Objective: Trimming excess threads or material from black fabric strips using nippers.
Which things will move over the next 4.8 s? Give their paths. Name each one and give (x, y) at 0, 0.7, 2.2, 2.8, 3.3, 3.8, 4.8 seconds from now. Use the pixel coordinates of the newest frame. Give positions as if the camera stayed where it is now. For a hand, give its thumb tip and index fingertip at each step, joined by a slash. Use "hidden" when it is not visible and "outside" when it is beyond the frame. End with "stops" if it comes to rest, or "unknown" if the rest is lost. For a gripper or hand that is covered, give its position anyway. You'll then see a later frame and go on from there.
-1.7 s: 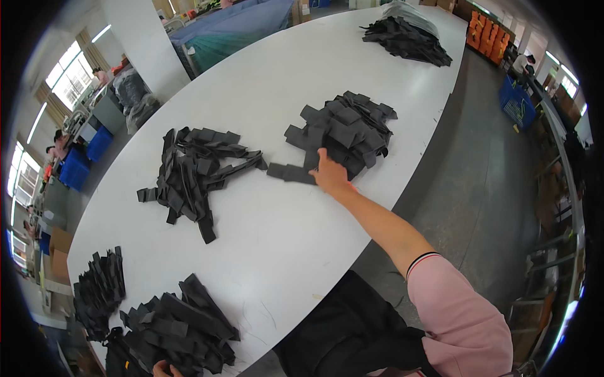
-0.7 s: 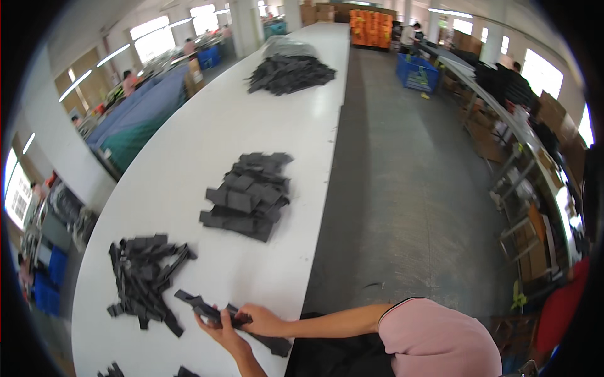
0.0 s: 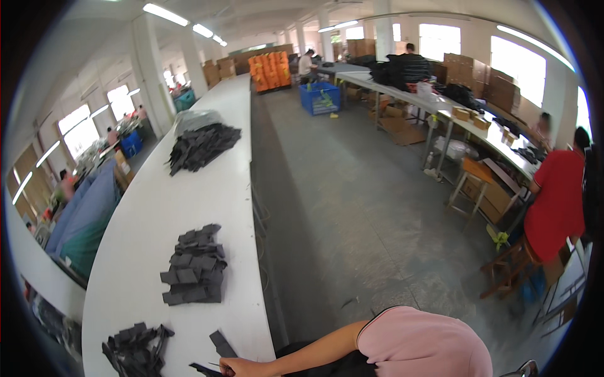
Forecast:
black fabric strip with loops: (207, 370) hidden outside outside outside outside outside
thread nippers with orange loop: (222, 366) hidden outside outside outside outside outside
right hand: outside/(226, 372) (257, 367)/(245, 364) outside outside outside outside outside

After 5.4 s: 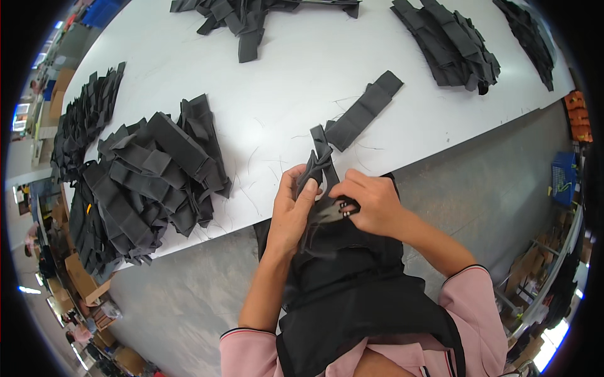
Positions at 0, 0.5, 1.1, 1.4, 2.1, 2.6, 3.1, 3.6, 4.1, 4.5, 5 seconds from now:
black fabric strip with loops: (316, 179) (296, 175) (295, 172) (294, 170) (273, 161) (280, 176) (280, 177) (277, 175) (277, 175) (278, 174) (282, 174)
thread nippers with orange loop: (340, 208) (340, 191) (328, 197) (337, 192) (320, 188) (323, 220) (319, 223) (317, 226) (317, 225) (323, 227) (309, 202)
left hand: (311, 176)/(310, 168) (313, 207)/(296, 175) (311, 199)/(289, 173) (309, 195)/(288, 171) (279, 174)/(283, 153) (255, 170)/(291, 144) (256, 173)/(288, 148) (255, 174)/(287, 147) (256, 174)/(286, 147) (257, 176)/(286, 149) (266, 182)/(295, 157)
right hand: (346, 205)/(334, 194) (341, 199)/(335, 182) (341, 204)/(334, 191) (344, 202)/(340, 186) (316, 197)/(317, 183) (325, 224)/(322, 208) (324, 227)/(319, 217) (324, 231)/(315, 219) (321, 229)/(316, 217) (324, 236)/(318, 219) (313, 209)/(309, 193)

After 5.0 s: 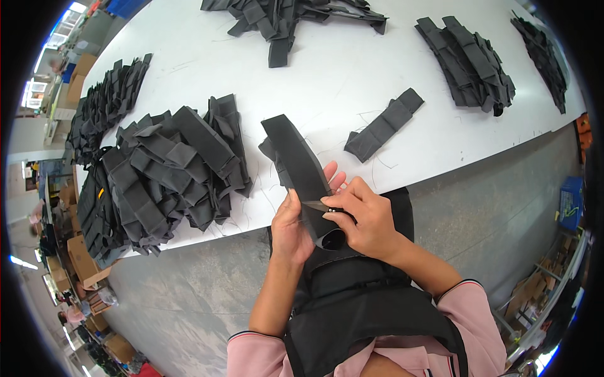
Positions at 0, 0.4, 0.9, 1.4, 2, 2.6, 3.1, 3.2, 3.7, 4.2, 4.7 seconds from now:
black fabric strip with loops: (304, 179) (304, 178) (304, 185) (301, 190) (310, 196) (316, 196) (319, 190) (319, 194) (321, 194) (323, 193) (328, 194)
thread nippers with orange loop: (327, 208) (349, 205) (352, 205) (351, 204) (327, 225) (326, 229) (353, 218) (347, 219) (362, 180) (367, 186) (356, 184)
left hand: (288, 185)/(317, 163) (290, 187)/(312, 167) (287, 194)/(307, 177) (294, 196)/(310, 190) (304, 201)/(313, 212) (316, 203)/(323, 213) (293, 202)/(327, 178) (304, 199)/(333, 181) (305, 197)/(339, 198) (305, 193)/(340, 200) (316, 196)/(344, 199)
right hand: (331, 215)/(329, 199) (345, 208)/(347, 195) (349, 215)/(350, 197) (349, 216)/(351, 198) (329, 233)/(326, 219) (328, 233)/(327, 223) (333, 222)/(337, 212) (332, 226)/(334, 221) (364, 186)/(363, 169) (367, 189)/(366, 176) (363, 191)/(358, 175)

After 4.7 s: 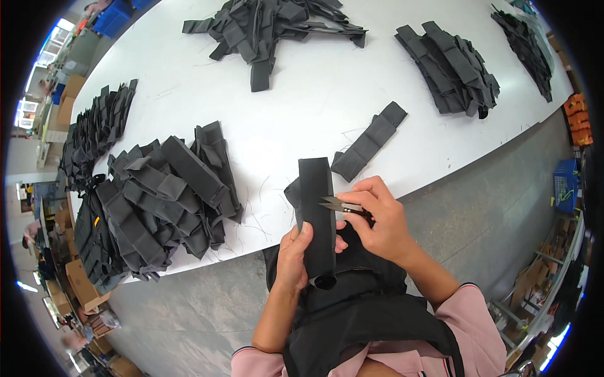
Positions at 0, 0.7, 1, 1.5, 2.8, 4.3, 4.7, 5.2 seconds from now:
black fabric strip with loops: (317, 217) (320, 219) (329, 227) (330, 234) (325, 251) (323, 231) (315, 227) (321, 231)
thread nippers with orange loop: (343, 205) (336, 206) (357, 180) (352, 190) (354, 202) (340, 173) (353, 214) (344, 216)
left hand: (305, 220)/(333, 220) (308, 222)/(334, 223) (312, 225)/(333, 208) (315, 212)/(336, 192) (317, 234)/(343, 211) (318, 231)/(327, 204) (322, 216)/(323, 214) (328, 222)/(326, 214)
right hand: (351, 211)/(345, 197) (341, 210)/(338, 200) (335, 191)/(332, 183) (351, 197)/(355, 182) (360, 209)/(352, 200) (326, 188)/(325, 184) (354, 219)/(355, 205) (345, 221)/(346, 207)

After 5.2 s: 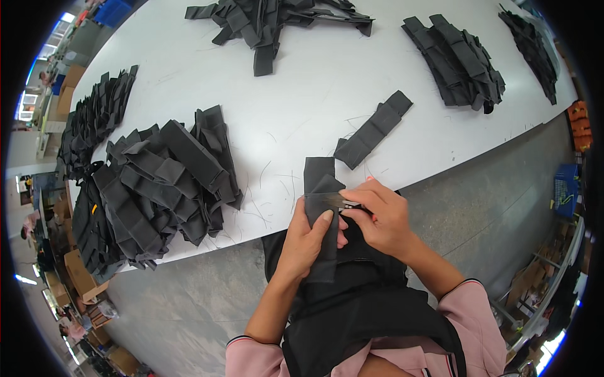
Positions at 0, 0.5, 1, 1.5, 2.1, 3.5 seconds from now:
black fabric strip with loops: (322, 219) (320, 206) (320, 208) (321, 218) (311, 214) (328, 220)
thread nippers with orange loop: (346, 204) (337, 200) (341, 227) (339, 198) (354, 200) (333, 205)
left hand: (330, 210)/(328, 202) (327, 213)/(309, 188) (325, 213)/(320, 205) (325, 224)/(322, 209) (318, 224)/(315, 200) (331, 233)/(327, 202)
right hand: (348, 209)/(349, 194) (339, 205)/(337, 195) (331, 221)/(332, 216) (327, 201)/(316, 196) (354, 208)/(355, 191) (348, 213)/(338, 196)

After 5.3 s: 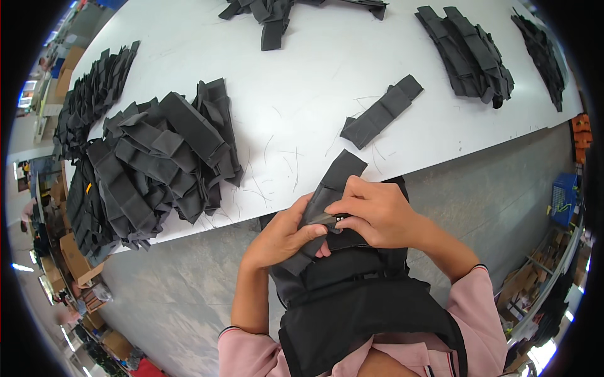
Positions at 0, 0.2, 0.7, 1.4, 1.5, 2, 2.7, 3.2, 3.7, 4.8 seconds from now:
black fabric strip with loops: (321, 212) (314, 197) (310, 193) (288, 169) (286, 167) (289, 170) (296, 171) (286, 164) (282, 166) (288, 174)
thread nippers with orange loop: (334, 220) (352, 211) (350, 208) (349, 216) (350, 229) (346, 226) (338, 228) (348, 208) (346, 211) (336, 210)
left hand: (327, 226)/(328, 202) (321, 214)/(320, 191) (308, 198)/(314, 182) (278, 163)/(292, 155) (277, 158)/(290, 151) (269, 161)/(295, 155) (276, 163)/(306, 162) (272, 157)/(288, 149) (268, 160)/(286, 151) (281, 163)/(290, 156)
right hand: (346, 220)/(341, 208) (360, 217)/(353, 203) (355, 218)/(351, 202) (352, 223)/(350, 208) (354, 234)/(350, 219) (350, 237)/(344, 221) (339, 237)/(333, 223) (348, 216)/(342, 204) stops

